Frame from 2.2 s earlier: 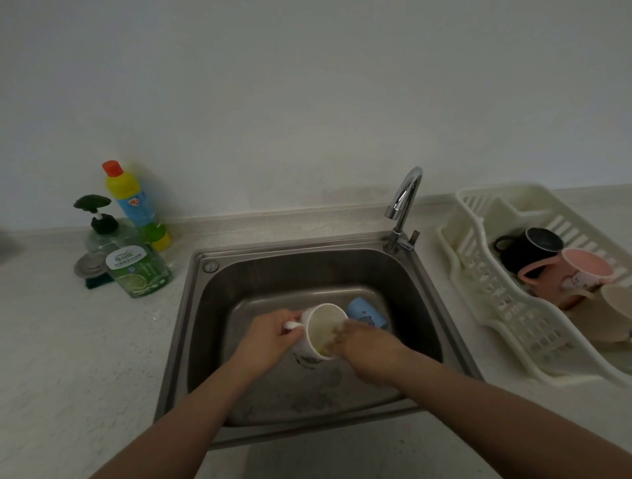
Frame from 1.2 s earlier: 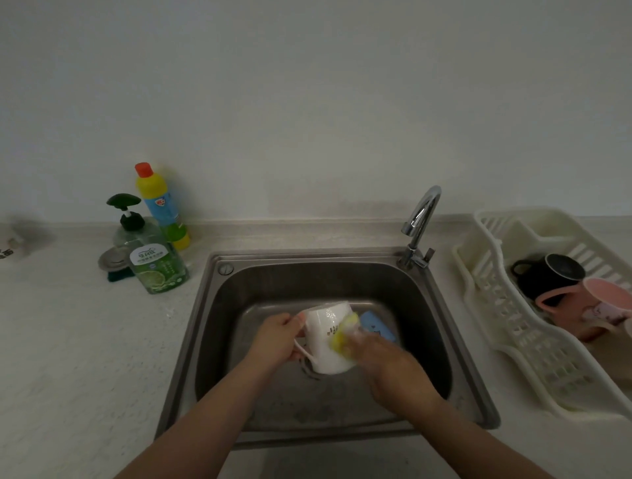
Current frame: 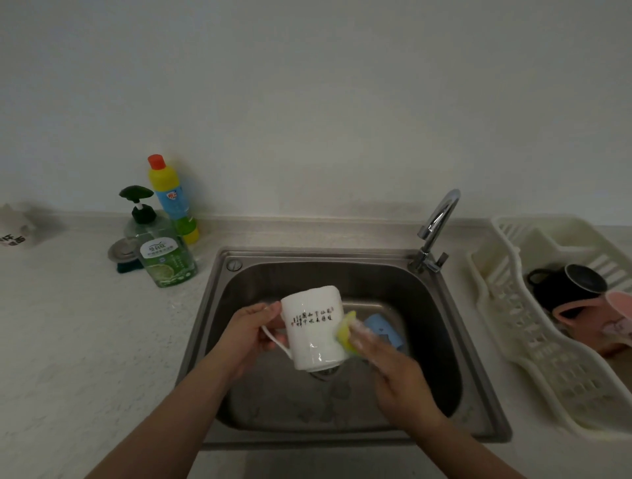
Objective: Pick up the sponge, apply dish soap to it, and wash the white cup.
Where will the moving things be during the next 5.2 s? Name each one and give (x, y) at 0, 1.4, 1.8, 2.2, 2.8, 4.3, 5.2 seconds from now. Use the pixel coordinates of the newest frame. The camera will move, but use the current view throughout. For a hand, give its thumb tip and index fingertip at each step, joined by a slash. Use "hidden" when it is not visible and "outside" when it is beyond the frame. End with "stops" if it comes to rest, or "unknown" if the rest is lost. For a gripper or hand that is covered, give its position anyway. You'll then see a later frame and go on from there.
white floral mug: (314, 329) (306, 335) (315, 318) (303, 314) (313, 318) (309, 309) (303, 317)
yellow sponge: (349, 333) (320, 344) (335, 293) (333, 308) (303, 315) (332, 291) (293, 296)
left hand: (280, 306)/(281, 320) (276, 305)/(275, 322) (278, 298)/(280, 310) (267, 295)/(270, 307) (282, 297)/(284, 313) (271, 287)/(273, 301) (271, 283)/(272, 297)
right hand: (370, 359)/(347, 327) (343, 369)/(316, 347) (349, 321)/(337, 293) (345, 327)/(330, 309) (326, 344)/(305, 319) (343, 316)/(327, 294) (319, 349)/(296, 309)

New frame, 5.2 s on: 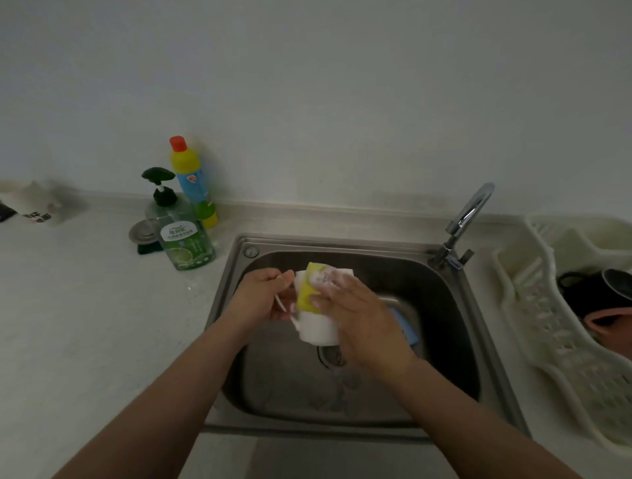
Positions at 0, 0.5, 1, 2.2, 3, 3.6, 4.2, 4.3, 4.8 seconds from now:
white floral mug: (322, 309) (316, 309) (331, 305) (328, 311) (329, 304) (328, 305) (331, 305) (339, 306) (337, 305)
yellow sponge: (313, 287) (338, 311) (351, 285) (341, 273) (322, 336) (327, 332) (368, 323) (370, 284) (327, 345)
left hand: (291, 272)/(292, 287) (281, 276)/(284, 289) (293, 273)/(299, 289) (289, 283)/(296, 298) (296, 279)/(293, 295) (293, 280)/(296, 295) (293, 275)/(301, 287) (297, 280)/(308, 294) (303, 276)/(300, 293)
right hand: (337, 342)/(316, 301) (358, 335)/(339, 307) (362, 319)/(349, 290) (357, 304)/(345, 274) (342, 375)/(313, 344) (345, 361)/(320, 335) (381, 346)/(363, 318) (381, 307)/(365, 282) (342, 376)/(319, 349)

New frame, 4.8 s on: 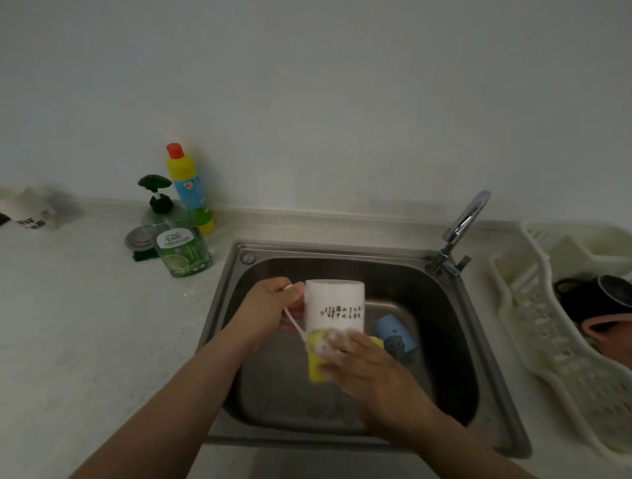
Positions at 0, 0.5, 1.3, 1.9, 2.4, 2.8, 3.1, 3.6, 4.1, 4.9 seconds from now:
white floral mug: (334, 313) (331, 320) (332, 307) (338, 319) (335, 311) (341, 306) (342, 313) (358, 312) (356, 320) (331, 312)
yellow sponge: (324, 355) (332, 292) (372, 320) (328, 353) (366, 293) (383, 323) (378, 311) (402, 352) (388, 298) (331, 308)
left hand: (300, 284)/(297, 302) (300, 286)/(305, 303) (292, 280)/(304, 294) (306, 289)/(301, 307) (294, 282)/(304, 297) (301, 278)/(312, 292) (305, 285)/(310, 300) (337, 308)/(338, 284) (323, 317)/(335, 323) (305, 307)/(307, 321)
right hand: (339, 386)/(316, 358) (344, 327)/(333, 292) (380, 337)/(368, 311) (343, 383)/(319, 359) (376, 326)/(370, 289) (390, 351)/(383, 314) (388, 329)/(375, 303) (386, 312)/(378, 304) (383, 324)/(388, 296) (346, 342)/(333, 323)

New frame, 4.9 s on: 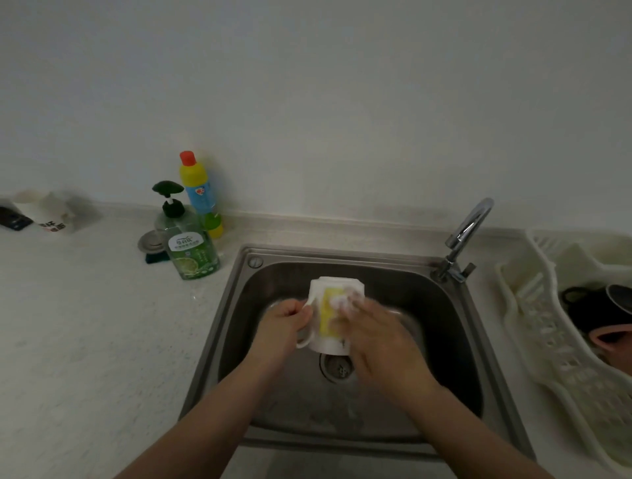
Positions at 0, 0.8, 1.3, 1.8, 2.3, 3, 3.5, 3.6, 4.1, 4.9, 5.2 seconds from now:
white floral mug: (334, 315) (330, 321) (327, 301) (327, 303) (322, 301) (330, 319) (331, 306) (333, 309) (341, 303) (337, 314) (330, 314)
yellow sponge: (334, 311) (333, 293) (333, 330) (350, 268) (358, 315) (324, 302) (332, 334) (346, 287) (375, 314) (346, 277) (330, 281)
left hand: (308, 310)/(310, 323) (303, 312)/(305, 323) (292, 296)/(300, 305) (294, 294)/(302, 307) (290, 297)/(298, 303) (309, 305)/(292, 321) (304, 301)/(294, 321) (310, 302)/(302, 320) (313, 300)/(310, 313) (314, 305)/(304, 319) (311, 304)/(295, 316)
right hand: (348, 344)/(335, 325) (351, 328)/(335, 298) (348, 357)/(327, 336) (363, 291)/(352, 266) (371, 334)/(357, 308) (342, 351)/(327, 309) (350, 365)/(326, 337) (361, 313)/(346, 286) (389, 338)/(375, 316) (356, 316)/(347, 283) (339, 336)/(330, 293)

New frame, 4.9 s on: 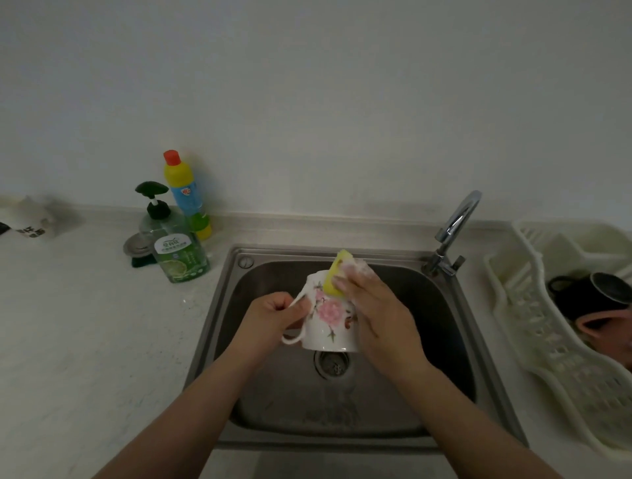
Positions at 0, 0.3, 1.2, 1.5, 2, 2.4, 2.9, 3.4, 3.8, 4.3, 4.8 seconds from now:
white floral mug: (330, 312) (323, 312) (336, 305) (336, 301) (333, 306) (330, 310) (329, 296) (336, 301) (342, 296) (338, 305) (338, 293)
yellow sponge: (338, 274) (322, 279) (365, 284) (368, 280) (331, 324) (324, 308) (352, 299) (368, 280) (362, 257) (330, 303) (336, 306)
left hand: (306, 303)/(297, 318) (303, 302)/(288, 315) (304, 305)/(302, 318) (302, 304)/(307, 311) (313, 307)/(300, 315) (309, 308)/(297, 318) (307, 300)/(300, 310) (305, 309)/(313, 308) (317, 297)/(316, 305) (316, 310)/(305, 316) (321, 302)/(308, 308)
right hand: (349, 313)/(339, 280) (333, 334)/(322, 291) (382, 302)/(368, 278) (376, 303)/(357, 288) (352, 348)/(327, 324) (348, 345)/(323, 314) (369, 327)/(350, 300) (378, 297)/(363, 277) (376, 283)/(360, 264) (347, 338)/(326, 308) (364, 333)/(337, 308)

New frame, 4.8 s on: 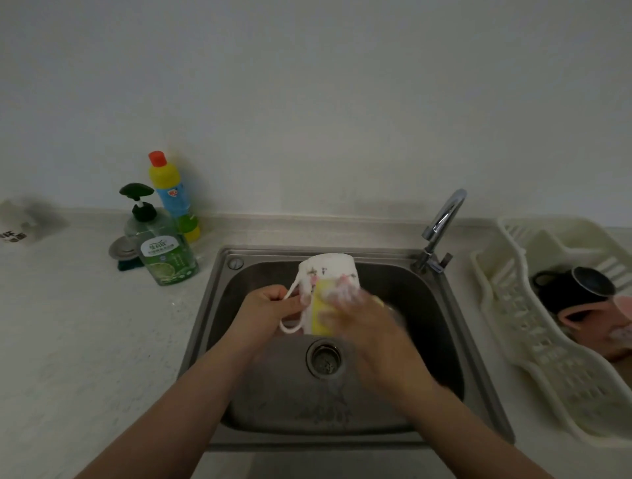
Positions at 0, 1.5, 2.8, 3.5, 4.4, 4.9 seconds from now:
white floral mug: (327, 292) (327, 301) (334, 306) (340, 310) (334, 313) (334, 313)
yellow sponge: (325, 305) (353, 294) (360, 281) (351, 274) (350, 286) (342, 282)
left hand: (310, 302)/(297, 308) (312, 322)/(301, 325) (314, 325)/(308, 324) (326, 331)/(321, 336) (315, 332)/(320, 336) (319, 334)/(322, 329)
right hand: (353, 332)/(326, 308) (373, 310)/(350, 293) (379, 299)/(359, 281) (359, 299)/(349, 271) (368, 304)/(350, 288) (354, 321)/(340, 294)

